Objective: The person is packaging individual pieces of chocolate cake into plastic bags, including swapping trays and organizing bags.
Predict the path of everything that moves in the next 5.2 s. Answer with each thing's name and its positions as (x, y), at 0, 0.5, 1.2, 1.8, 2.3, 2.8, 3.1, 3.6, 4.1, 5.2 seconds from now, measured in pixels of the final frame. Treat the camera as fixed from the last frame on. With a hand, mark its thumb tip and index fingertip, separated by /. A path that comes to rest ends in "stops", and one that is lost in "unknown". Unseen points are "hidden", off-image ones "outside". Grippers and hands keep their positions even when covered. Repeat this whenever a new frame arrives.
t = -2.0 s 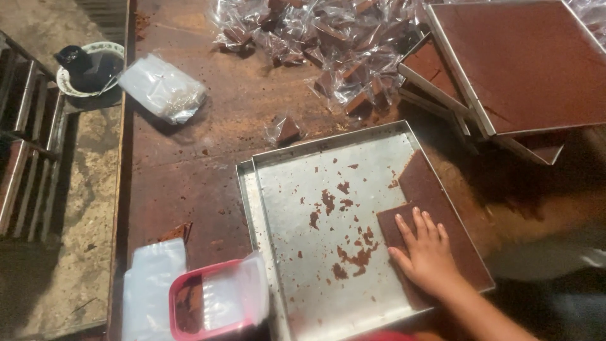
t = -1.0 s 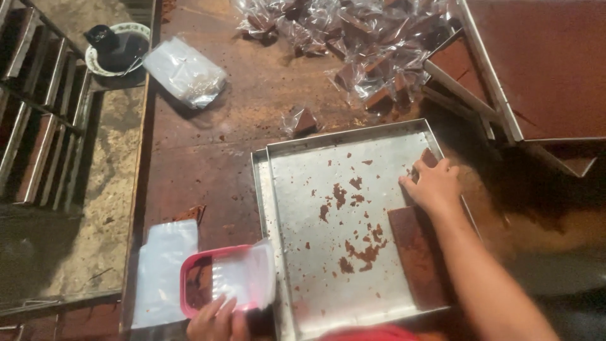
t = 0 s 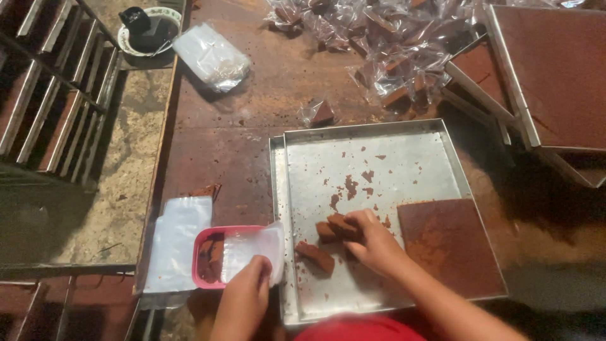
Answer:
chocolate cake wedge: (344, 226) (313, 258) hidden hidden hidden hidden hidden hidden hidden hidden
chocolate cake wedge: (328, 232) (328, 232) (337, 223) (327, 236) hidden hidden hidden hidden hidden hidden
chocolate cake wedge: (315, 257) (315, 257) (315, 257) (315, 257) (320, 239) (311, 234) hidden hidden hidden hidden
chocolate cake wedge: hidden hidden hidden hidden (411, 210) (411, 210) (412, 211) (369, 262) (362, 289) hidden
small clear plastic bag: (265, 251) (282, 238) hidden hidden hidden hidden hidden hidden hidden hidden
small clear plastic bag: hidden hidden (260, 250) (328, 236) hidden hidden hidden hidden hidden hidden
small clear plastic bag: hidden hidden hidden hidden (264, 245) (313, 235) hidden hidden hidden hidden
left hand: (265, 272)/(264, 268) (301, 271)/(311, 234) (263, 268)/(262, 264) (326, 290)/(342, 265) (263, 269)/(267, 258) (331, 281)/(341, 249) (274, 264)/(271, 263) (274, 265)/(279, 256) (281, 267)/(286, 258) (271, 264)/(264, 268)
right hand: (345, 240)/(344, 218) (319, 261)/(312, 250) (348, 240)/(338, 217) (343, 250)/(324, 231) (326, 255)/(324, 226) (329, 264)/(333, 265) (400, 203)/(396, 180) (366, 268)/(358, 257) (368, 298)/(352, 289) (447, 219)/(466, 198)

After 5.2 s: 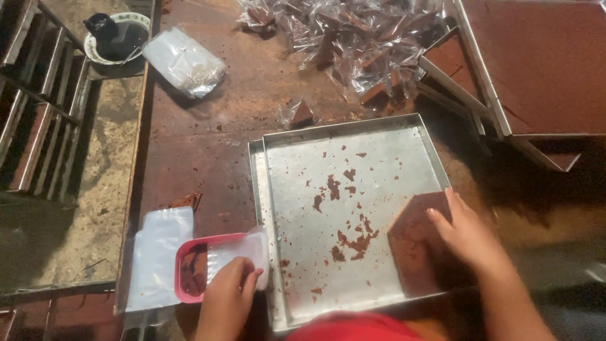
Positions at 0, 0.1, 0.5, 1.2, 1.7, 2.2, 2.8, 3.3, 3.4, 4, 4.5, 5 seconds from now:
chocolate cake wedge: hidden hidden (415, 204) (306, 257) (304, 251) (328, 257) hidden hidden hidden hidden hidden hidden
chocolate cake wedge: hidden hidden hidden (303, 274) (308, 274) (308, 274) (309, 254) (305, 254) (303, 252) (365, 164) hidden hidden
chocolate cake wedge: hidden hidden hidden (325, 288) (344, 299) (344, 299) (344, 299) (344, 299) (344, 299) (344, 299) (349, 260) (319, 263)
small clear plastic bag: hidden hidden hidden hidden (253, 248) (328, 258) hidden hidden hidden hidden hidden hidden
small clear plastic bag: hidden hidden hidden hidden hidden hidden (247, 255) (256, 231) (263, 227) (359, 165) hidden hidden
small clear plastic bag: hidden hidden hidden hidden hidden hidden hidden hidden hidden hidden (248, 258) (289, 238)
left hand: (257, 272)/(251, 276) (259, 268)/(255, 266) (253, 263)/(256, 257) (245, 264)/(244, 256) (266, 276)/(270, 253) (301, 299)/(321, 272) (250, 273)/(254, 262) (284, 267)/(288, 233) (290, 267)/(292, 236) (274, 270)/(268, 248) (249, 276)/(254, 268) (308, 275)/(313, 242)
right hand: (429, 213)/(446, 191) (420, 228)/(447, 202) (403, 196)/(426, 189) (313, 270)/(316, 249) (311, 265)/(308, 255) (340, 248)/(315, 230) (310, 273)/(299, 235) (313, 280)/(291, 260) (310, 280)/(292, 262) (373, 216)/(367, 187) (342, 274)/(333, 264) (322, 272)/(311, 262)

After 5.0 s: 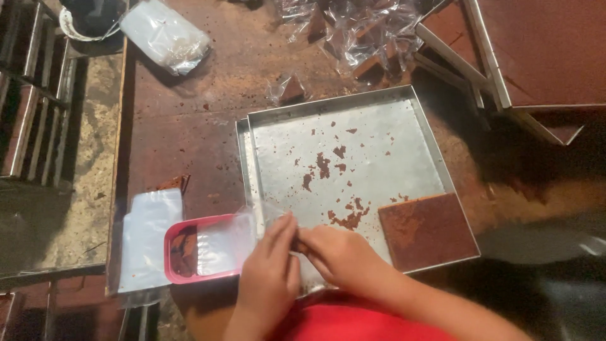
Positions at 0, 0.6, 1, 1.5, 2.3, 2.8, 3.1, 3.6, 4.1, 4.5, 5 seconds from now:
chocolate cake wedge: hidden hidden hidden (331, 227) (281, 245) (310, 222) hidden hidden hidden hidden hidden
chocolate cake wedge: hidden hidden hidden hidden hidden (302, 251) (302, 251) (297, 223) (305, 226) hidden hidden
chocolate cake wedge: hidden hidden hidden hidden hidden hidden (329, 270) (329, 270) (329, 270) (329, 270) (322, 235)
small clear plastic bag: hidden hidden hidden (234, 237) (253, 225) (311, 226) hidden hidden hidden hidden hidden
small clear plastic bag: hidden hidden hidden hidden hidden hidden (237, 240) (240, 232) (309, 228) hidden hidden
left hand: (295, 256)/(299, 223) (246, 257)/(237, 260) (236, 249)/(240, 246) (244, 247)/(247, 249) (278, 259)/(278, 216) (319, 280)/(330, 252) (242, 275)/(248, 261) (247, 266)/(257, 240) (320, 282)/(329, 261) (251, 265)/(245, 268) (235, 265)/(244, 239)
right hand: (308, 253)/(297, 243) (424, 222)/(443, 189) (404, 216)/(432, 194) (317, 244)/(329, 234) (310, 264)/(289, 240) (315, 244)/(312, 193) (375, 178)/(387, 137) (321, 239)/(306, 215) (314, 239)/(308, 210) (384, 200)/(381, 192) (337, 243)/(326, 237)

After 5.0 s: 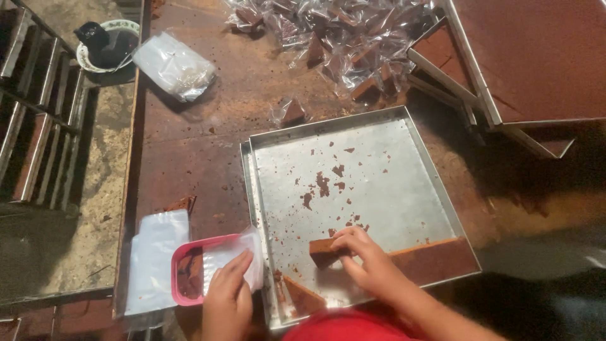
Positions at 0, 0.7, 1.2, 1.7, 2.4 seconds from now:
chocolate cake wedge: (302, 296) (302, 296) (300, 289) (280, 258) hidden
small clear plastic bag: (241, 255) (317, 263) hidden hidden hidden
small clear plastic bag: hidden hidden (239, 257) (249, 246) hidden
left hand: (241, 284)/(249, 257) (320, 302)/(327, 276) (248, 277)/(249, 272) (267, 281)/(271, 240) (304, 295)/(311, 275)
right hand: (341, 259)/(330, 254) (329, 263)/(305, 244) (299, 290)/(285, 249) (307, 269)/(278, 258) (414, 229)/(411, 210)

